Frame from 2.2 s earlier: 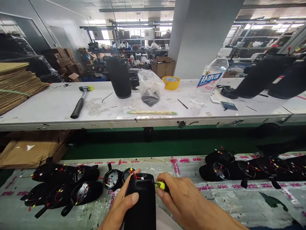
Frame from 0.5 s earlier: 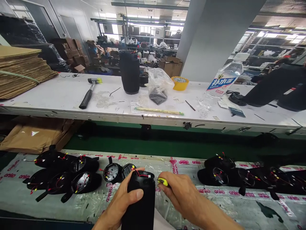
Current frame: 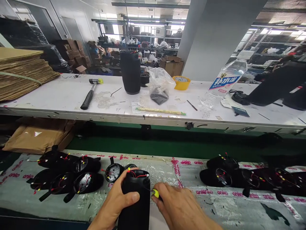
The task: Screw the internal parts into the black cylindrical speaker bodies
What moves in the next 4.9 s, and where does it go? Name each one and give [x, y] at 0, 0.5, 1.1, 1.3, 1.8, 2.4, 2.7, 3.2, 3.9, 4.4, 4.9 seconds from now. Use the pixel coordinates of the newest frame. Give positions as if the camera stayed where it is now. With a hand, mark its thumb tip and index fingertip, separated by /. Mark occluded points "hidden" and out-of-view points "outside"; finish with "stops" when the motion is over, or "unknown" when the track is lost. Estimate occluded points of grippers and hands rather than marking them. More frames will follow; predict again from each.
black cylindrical speaker body: [135, 201] [133, 200] [134, 200] [135, 201] [136, 200] [134, 198] [137, 202] [147, 201] [148, 205] stops
yellow and black screwdriver: [156, 194] [151, 194] [150, 195] [152, 194] [154, 194] [147, 191] [158, 191] [166, 189] [166, 191] stops
left hand: [138, 193]/[137, 170] [139, 190]/[132, 168] [140, 189]/[132, 168] [140, 189]/[132, 168] [144, 187]/[131, 166] [140, 185]/[129, 169] [140, 185]/[133, 168] [156, 193]/[148, 166] [156, 195]/[148, 171] stops
right hand: [159, 197]/[156, 195] [153, 198]/[150, 195] [153, 199]/[151, 197] [153, 198]/[151, 196] [153, 195]/[155, 196] [151, 197]/[148, 195] [159, 196]/[155, 188] [169, 191]/[167, 188] [173, 193]/[169, 193] [167, 191]/[167, 190] [178, 194]/[168, 193]

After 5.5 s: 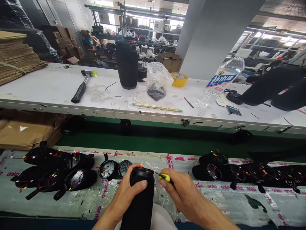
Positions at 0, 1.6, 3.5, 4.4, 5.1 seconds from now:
black cylindrical speaker body: [139, 200] hidden hidden [139, 168] [139, 168]
black cylindrical speaker body: hidden hidden [142, 185] [143, 195] [143, 199]
yellow and black screwdriver: [166, 178] hidden [174, 174] [164, 189] [162, 191]

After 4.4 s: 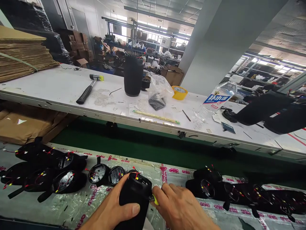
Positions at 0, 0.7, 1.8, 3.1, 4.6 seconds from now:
yellow and black screwdriver: [155, 200] [152, 202] [152, 199] [160, 190] [162, 194]
left hand: [138, 204]/[137, 175] [141, 205]/[135, 175] [139, 203]/[139, 176] [127, 191]/[131, 178] [135, 199]/[134, 176]
right hand: [161, 199]/[157, 200] [164, 208]/[156, 202] [151, 201]/[152, 200] [155, 196]/[153, 180] [156, 195]/[156, 196]

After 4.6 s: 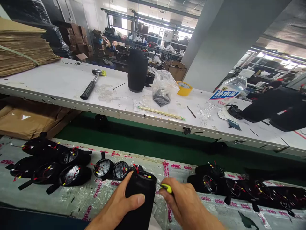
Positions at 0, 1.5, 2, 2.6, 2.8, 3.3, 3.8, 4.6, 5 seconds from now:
black cylindrical speaker body: [139, 201] [136, 201] [138, 198] [135, 201] [135, 202] [136, 203] [136, 205] [133, 201] [130, 202]
yellow and black screwdriver: [168, 188] [154, 192] [159, 179] [159, 190] [157, 192] [158, 193] [159, 199] [162, 188] [149, 192]
left hand: [141, 193]/[139, 170] [146, 195]/[135, 168] [137, 183]/[132, 164] [137, 188]/[142, 172] [138, 191]/[143, 172] [140, 194]/[145, 173] [144, 198]/[141, 174] [135, 185]/[136, 168] [134, 188]/[135, 172]
right hand: [161, 189]/[161, 190] [159, 199]/[156, 201] [150, 185]/[149, 181] [155, 195]/[155, 191] [154, 195]/[157, 194] [155, 198]/[158, 196] [159, 201]/[160, 201] [163, 192]/[159, 187] [151, 198]/[148, 192]

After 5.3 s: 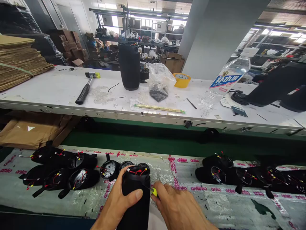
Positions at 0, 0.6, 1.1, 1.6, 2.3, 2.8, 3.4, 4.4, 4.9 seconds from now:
black cylindrical speaker body: [135, 201] [132, 198] [134, 198] [135, 200] [136, 199] [136, 198] [140, 198] [154, 193] [142, 197]
yellow and black screwdriver: [154, 192] [151, 191] [161, 184] [155, 185] [154, 190] [152, 189] [162, 181] [191, 186] [172, 191]
left hand: [141, 188]/[137, 168] [142, 185]/[129, 166] [137, 180]/[132, 166] [139, 182]/[132, 164] [140, 183]/[136, 167] [141, 183]/[132, 166] [142, 187]/[135, 162] [156, 194]/[164, 171] [151, 191]/[151, 168]
right hand: [158, 194]/[155, 191] [153, 193]/[153, 195] [160, 186]/[160, 187] [156, 189]/[154, 188] [156, 193]/[156, 193] [151, 190]/[154, 193] [154, 184]/[152, 174] [179, 189]/[177, 190] [171, 194]/[170, 192]

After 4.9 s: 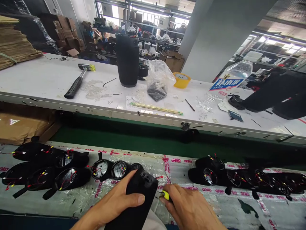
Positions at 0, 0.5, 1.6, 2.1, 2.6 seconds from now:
yellow and black screwdriver: [165, 195] [159, 195] [153, 196] [152, 197] [166, 181]
left hand: [143, 196]/[145, 170] [144, 200]/[145, 172] [138, 195]/[133, 170] [142, 198]/[134, 170] [139, 193]/[140, 170]
right hand: [164, 197]/[163, 196] [161, 198]/[161, 199] [159, 198]/[156, 196] [162, 204]/[156, 196] [158, 185]/[158, 169]

